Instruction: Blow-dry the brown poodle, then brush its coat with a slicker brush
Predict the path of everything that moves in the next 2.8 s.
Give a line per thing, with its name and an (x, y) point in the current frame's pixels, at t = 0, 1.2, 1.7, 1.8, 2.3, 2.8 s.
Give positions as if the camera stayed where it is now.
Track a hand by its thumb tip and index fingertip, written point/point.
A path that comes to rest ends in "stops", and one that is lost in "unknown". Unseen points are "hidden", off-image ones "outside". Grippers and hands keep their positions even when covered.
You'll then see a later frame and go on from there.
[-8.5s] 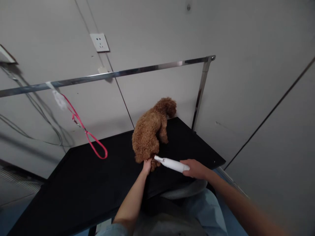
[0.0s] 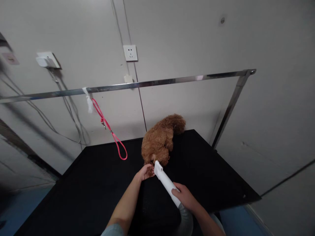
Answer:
white dryer brush nozzle with gray hose: (167, 184) (174, 173) (176, 169) (177, 170) (181, 171) (185, 201)
brown poodle: (159, 138) (158, 137) (161, 127) (162, 125) (176, 132) (181, 151)
left hand: (152, 165)/(152, 168) (171, 158)/(170, 160) unknown
right hand: (173, 191)/(169, 190) (175, 188)/(178, 173) (182, 181)/(183, 173) unknown

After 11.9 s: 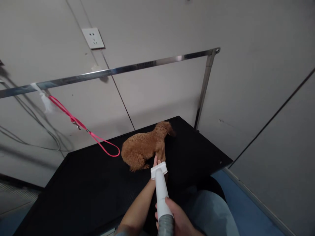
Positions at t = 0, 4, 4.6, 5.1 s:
white dryer brush nozzle with gray hose: (162, 191) (171, 197) (171, 193) (170, 192)
left hand: (162, 159)/(164, 158) (166, 158)/(166, 161) (164, 155)/(164, 155) (165, 151)/(164, 149)
right hand: (166, 193)/(159, 205) (179, 203)/(174, 210) (179, 203)/(174, 200) (179, 201)/(173, 196)

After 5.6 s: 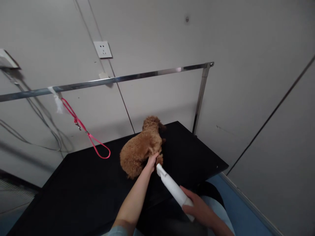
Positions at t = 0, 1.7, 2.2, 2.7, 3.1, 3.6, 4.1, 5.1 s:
white dryer brush nozzle with gray hose: (174, 190) (168, 212) (167, 207) (166, 200) (167, 197) (163, 205) stops
brown poodle: (143, 147) (134, 153) (132, 155) (132, 155) (132, 155) stops
left hand: (158, 152)/(159, 152) (144, 175)/(145, 178) (146, 169)/(142, 177) (146, 168)/(145, 165) (142, 170)/(143, 171) (139, 172)/(139, 171) (136, 168)/(138, 167) (137, 172)/(136, 170)
right hand: (185, 208)/(179, 189) (190, 229)/(176, 205) (187, 221)/(174, 199) (184, 216)/(174, 194) (183, 215)/(174, 193) (181, 218)/(171, 196) (179, 216)/(171, 193) (181, 219)/(170, 197)

